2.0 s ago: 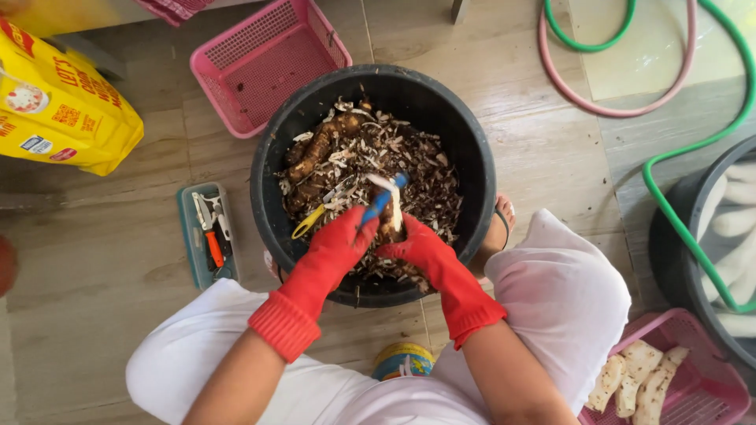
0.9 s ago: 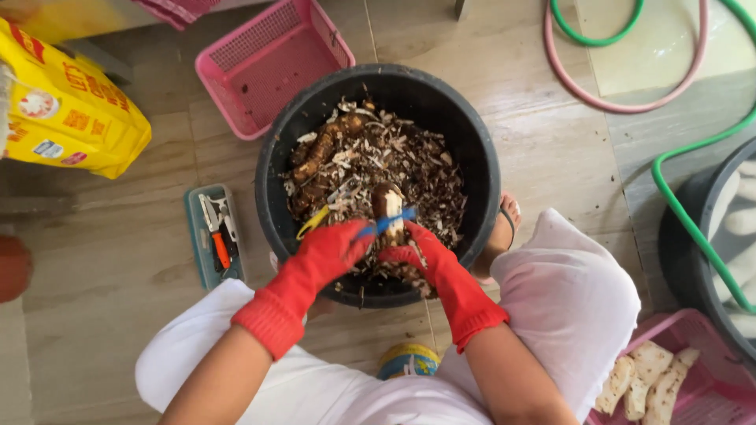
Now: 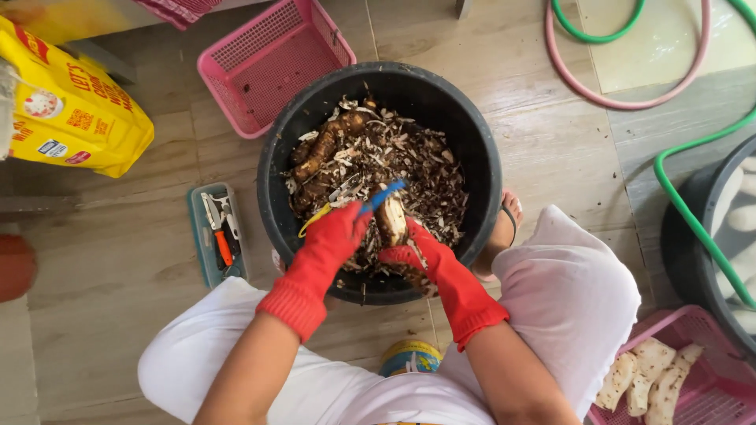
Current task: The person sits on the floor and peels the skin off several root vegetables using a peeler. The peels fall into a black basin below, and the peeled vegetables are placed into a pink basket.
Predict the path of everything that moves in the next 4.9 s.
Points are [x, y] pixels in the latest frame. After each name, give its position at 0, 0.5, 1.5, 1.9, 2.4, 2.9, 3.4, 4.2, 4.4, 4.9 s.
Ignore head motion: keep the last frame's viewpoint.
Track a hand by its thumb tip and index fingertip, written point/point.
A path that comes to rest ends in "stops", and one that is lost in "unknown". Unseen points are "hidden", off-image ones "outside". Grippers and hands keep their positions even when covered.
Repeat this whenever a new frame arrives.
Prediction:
blue peeler: [377, 201] [386, 226] [379, 214] [376, 211] [375, 213] [367, 197] [360, 202] [382, 208] [387, 223] [387, 222]
long root vegetable: [398, 237] [403, 234] [404, 237] [401, 234] [401, 235] [400, 243] [395, 245] [408, 237] [410, 240] [412, 244]
left hand: [368, 222]/[362, 218] [373, 243]/[371, 228] [374, 228]/[370, 220] [369, 224]/[365, 215] [372, 236]/[371, 228] [366, 209]/[359, 215] [362, 210]/[354, 209] [376, 232]/[373, 229] [378, 236]/[374, 230] [382, 241]/[381, 230]
right hand: [370, 261]/[376, 225] [364, 253]/[385, 210] [369, 254]/[382, 214] [366, 263]/[375, 212] [380, 239]/[380, 217] [375, 253]/[383, 217] [367, 256]/[369, 231] [388, 236]/[390, 218] [395, 236]/[394, 222] [414, 218]/[395, 238]

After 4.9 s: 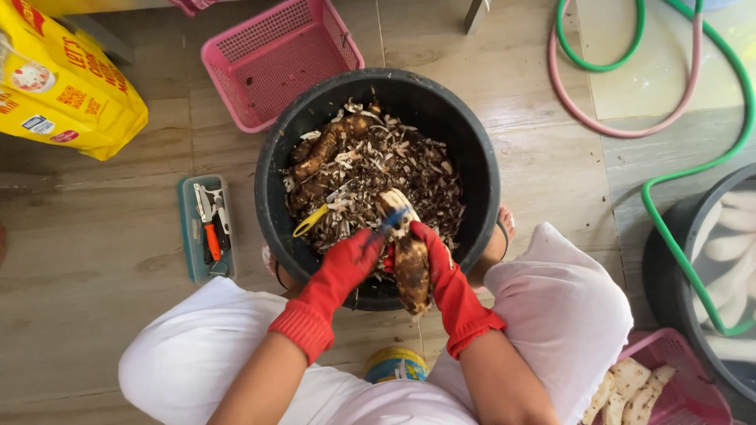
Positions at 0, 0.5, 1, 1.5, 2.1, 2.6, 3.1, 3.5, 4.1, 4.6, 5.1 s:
blue peeler: [385, 227] [392, 227] [378, 207] [365, 190] [395, 228] [399, 248] [403, 269] [397, 229] [396, 220] [382, 214] [359, 173]
long root vegetable: [409, 250] [414, 246] [411, 248] [407, 243] [410, 244] [410, 239] [410, 233] [410, 234] [406, 231] [403, 238] [394, 230]
left hand: [379, 245]/[378, 234] [384, 241]/[383, 236] [378, 224]/[373, 223] [375, 215]/[369, 216] [388, 245]/[378, 243] [390, 267]/[380, 268] [395, 285]/[390, 272] [383, 247]/[389, 240] [374, 231]/[376, 245] [381, 233]/[376, 235] [383, 178]/[367, 175]
right hand: [412, 224]/[392, 243] [419, 219]/[398, 239] [417, 222]/[395, 241] [420, 208]/[390, 238] [420, 208]/[392, 238] [416, 213]/[400, 225] [415, 211]/[400, 221] [418, 211]/[402, 217] [411, 209]/[396, 229] [410, 213]/[386, 226] [418, 213]/[381, 231]

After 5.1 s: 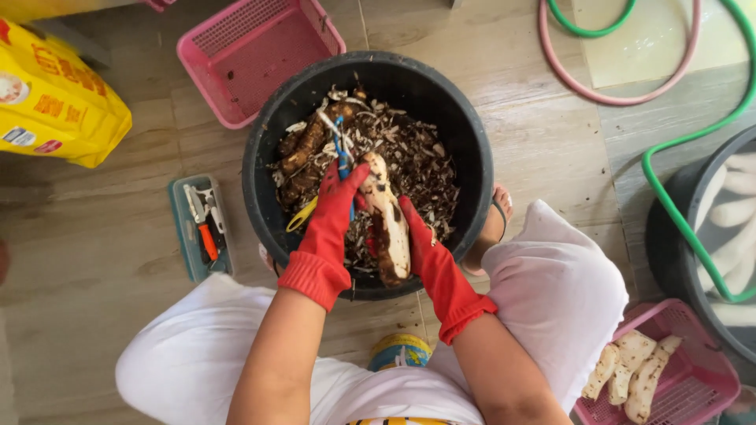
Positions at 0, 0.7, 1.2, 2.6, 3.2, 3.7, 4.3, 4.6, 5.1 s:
blue peeler: [344, 163] [399, 260] [395, 218] [395, 253] [389, 252] [400, 245] [379, 205] [391, 244] [377, 209]
long root vegetable: [385, 218] [404, 207] [405, 207] [401, 207] [403, 205] [411, 204] [407, 213] [404, 211] [401, 216]
left hand: [368, 166]/[353, 164] [382, 276]/[385, 252] [391, 241]/[386, 230] [381, 270]/[384, 262] [373, 264]/[379, 257] [390, 260]/[391, 261] [370, 225]/[376, 219] [372, 253]/[378, 244] [370, 229]/[371, 219]
right hand: [409, 200]/[373, 220] [421, 194]/[389, 211] [426, 198]/[397, 213] [412, 208]/[392, 208] [431, 223]/[395, 204] [417, 193]/[399, 205] [411, 198]/[408, 197] [410, 200]/[400, 202] [406, 199]/[381, 208]

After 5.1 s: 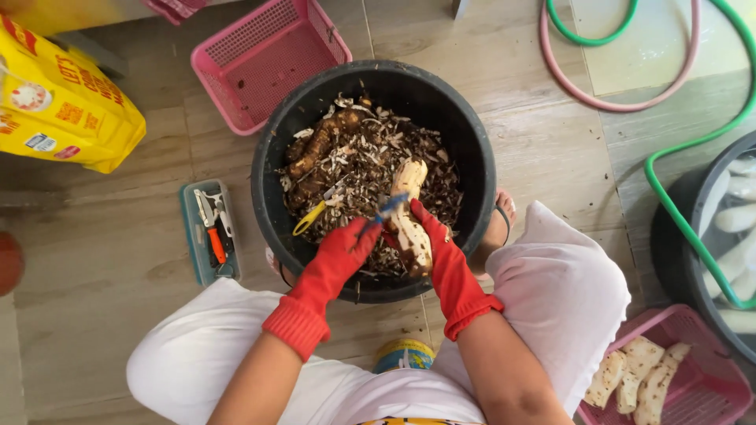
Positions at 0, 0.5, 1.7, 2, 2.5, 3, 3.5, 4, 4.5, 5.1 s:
blue peeler: [384, 211] [371, 187] [363, 193] [400, 257] [389, 244] [370, 206] [373, 200] [373, 198] [372, 195] [360, 276]
long root vegetable: [408, 218] [397, 229] [401, 227] [406, 230] [402, 227] [401, 231] [407, 223] [397, 221] [398, 216] [392, 206]
left hand: [378, 230]/[378, 221] [369, 205]/[369, 212] [365, 216]/[362, 223] [387, 274]/[380, 261] [373, 253]/[375, 258] [367, 224]/[369, 228] [375, 230]/[370, 231] [370, 225]/[357, 220] [368, 211]/[363, 217] [356, 228]/[375, 246]
right hand: [413, 201]/[388, 210] [396, 203]/[379, 214] [398, 217]/[384, 221] [398, 209]/[384, 212] [401, 216]/[387, 214] [401, 223]/[386, 217] [421, 214]/[395, 213] [399, 197]/[376, 216] [394, 192]/[373, 212] [382, 226]/[388, 184]

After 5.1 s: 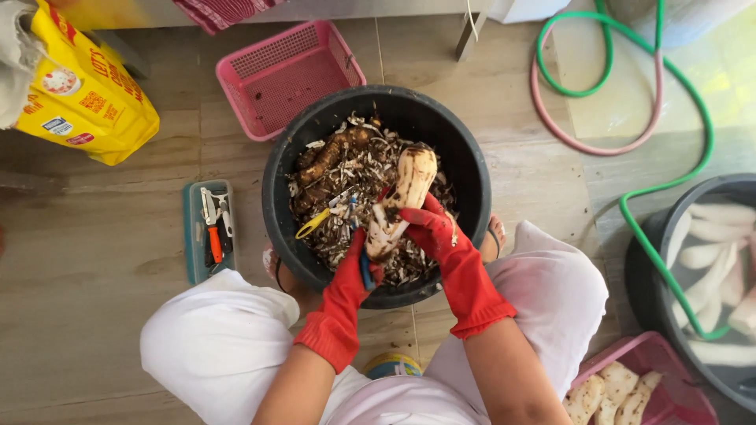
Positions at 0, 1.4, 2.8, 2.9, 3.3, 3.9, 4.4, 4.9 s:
blue peeler: [365, 269] [339, 177] [374, 203] [387, 226] [369, 198] [384, 214] [367, 203] [369, 207]
long root vegetable: [402, 203] [384, 239] [406, 257] [408, 256] [408, 259] [409, 261] [399, 247] [397, 249]
left hand: [365, 223]/[381, 242] [365, 184]/[361, 190] [370, 218]/[365, 218] [377, 239]/[373, 230] [372, 215]/[370, 217] [380, 229]/[370, 225] [372, 218]/[363, 216] [369, 222]/[360, 222]
right hand: [394, 217]/[400, 181] [368, 277]/[381, 237] [397, 249]/[396, 249] [403, 245]/[399, 250] [402, 249]/[400, 252] [392, 256]/[397, 233] [381, 273]/[399, 228] [388, 275]/[411, 224]

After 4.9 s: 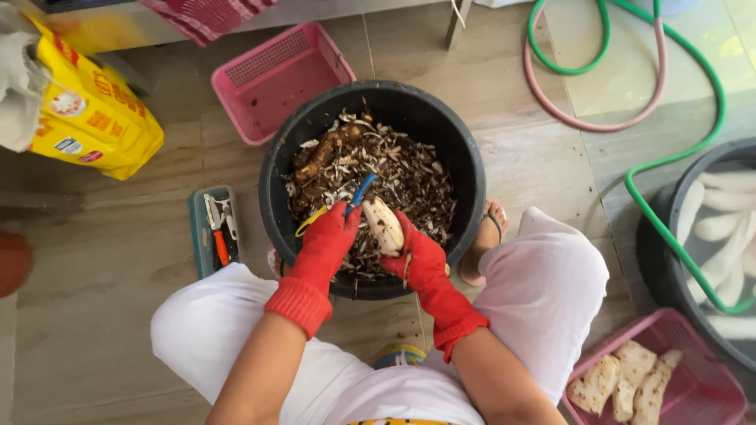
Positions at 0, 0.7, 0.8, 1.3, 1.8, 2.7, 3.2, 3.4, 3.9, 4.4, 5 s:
blue peeler: [358, 196] [352, 175] [356, 163] [363, 167] [361, 180] [362, 167] [370, 175] [406, 235] [394, 210] [389, 191] [385, 190]
long root vegetable: [389, 236] [391, 232] [401, 229] [410, 231] [409, 226] [400, 212] [402, 210] [411, 203] stops
left hand: [358, 210]/[351, 212] [358, 178]/[366, 182] [362, 187]/[367, 188] [366, 188]/[365, 186] [359, 200]/[359, 200] [363, 179]/[363, 188] [361, 187]/[366, 203] [369, 243]/[385, 246] [388, 229]/[391, 232] [385, 214]/[385, 217] [385, 207]/[390, 211]
right hand: [382, 262]/[401, 210] [377, 238]/[391, 197] [403, 218]/[407, 191] [417, 207]/[394, 221] [422, 208]/[397, 218] [399, 198]/[385, 212] [409, 199]/[388, 208] [420, 190]/[395, 198] [421, 190]/[392, 196] [423, 190]/[407, 197] [426, 188]/[399, 188]

